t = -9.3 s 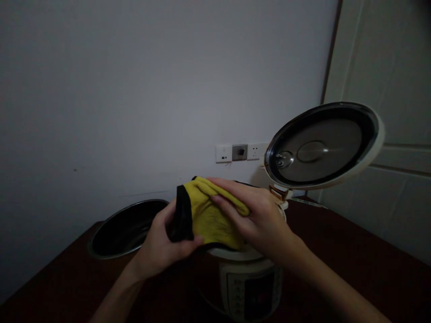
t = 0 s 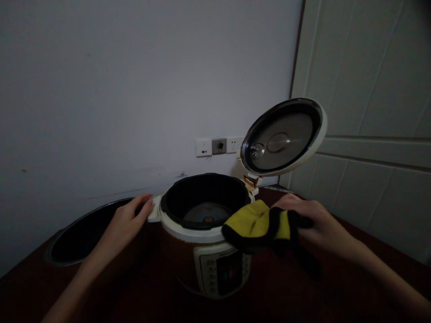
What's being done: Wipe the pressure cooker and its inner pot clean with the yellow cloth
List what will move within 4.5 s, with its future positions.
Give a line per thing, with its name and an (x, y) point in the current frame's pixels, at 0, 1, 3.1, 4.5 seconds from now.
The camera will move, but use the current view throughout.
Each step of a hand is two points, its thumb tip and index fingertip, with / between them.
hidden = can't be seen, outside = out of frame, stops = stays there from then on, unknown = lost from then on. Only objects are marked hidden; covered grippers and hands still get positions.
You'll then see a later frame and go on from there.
yellow cloth with black trim: (263, 227) (230, 166) (247, 173) hidden
left hand: (153, 200)/(155, 197) (223, 165)/(221, 168) (229, 241)/(242, 211) (175, 181)/(177, 183)
right hand: (281, 221)/(275, 224) (249, 174)/(240, 161) (240, 161)/(244, 140) unknown

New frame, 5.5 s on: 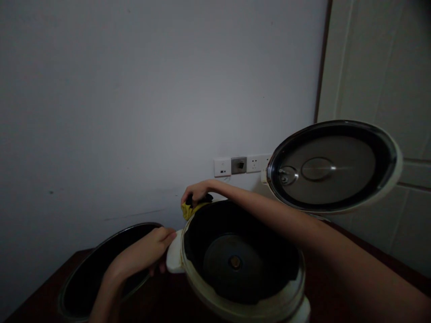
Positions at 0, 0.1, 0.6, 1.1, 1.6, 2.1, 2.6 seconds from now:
yellow cloth with black trim: (194, 206) (195, 206) (207, 198) (219, 194) (227, 194) (235, 193) (243, 193)
right hand: (195, 208)/(183, 211) (197, 207)/(186, 211) (205, 203)/(200, 203) (219, 195)/(213, 195) (228, 194)/(223, 192) unknown

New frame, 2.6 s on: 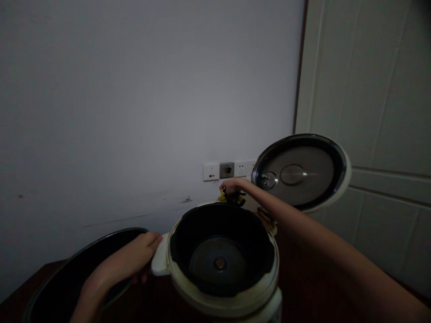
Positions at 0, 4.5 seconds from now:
yellow cloth with black trim: (230, 196) (283, 238)
left hand: (167, 240)/(164, 255) (173, 228)/(177, 219)
right hand: (221, 198)/(222, 196) (266, 214)/(258, 210)

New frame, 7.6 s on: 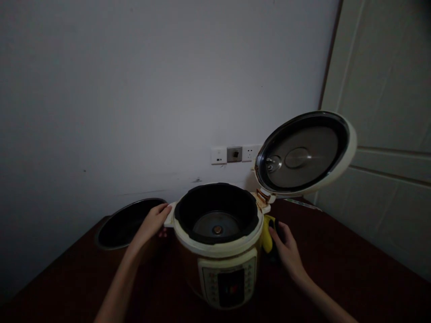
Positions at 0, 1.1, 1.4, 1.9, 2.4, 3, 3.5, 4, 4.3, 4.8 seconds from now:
yellow cloth with black trim: (269, 235) (267, 245) (267, 244) (266, 245) (267, 247) (246, 259) (223, 280) (232, 315) (220, 287) (213, 285)
right hand: (270, 227)/(270, 223) (266, 241)/(262, 232) (267, 242)/(263, 231) (267, 243)/(262, 233) (266, 243)/(262, 233) (252, 276)/(244, 260) (238, 296)/(220, 280) outside (218, 310)/(203, 288) (211, 300)/(197, 283)

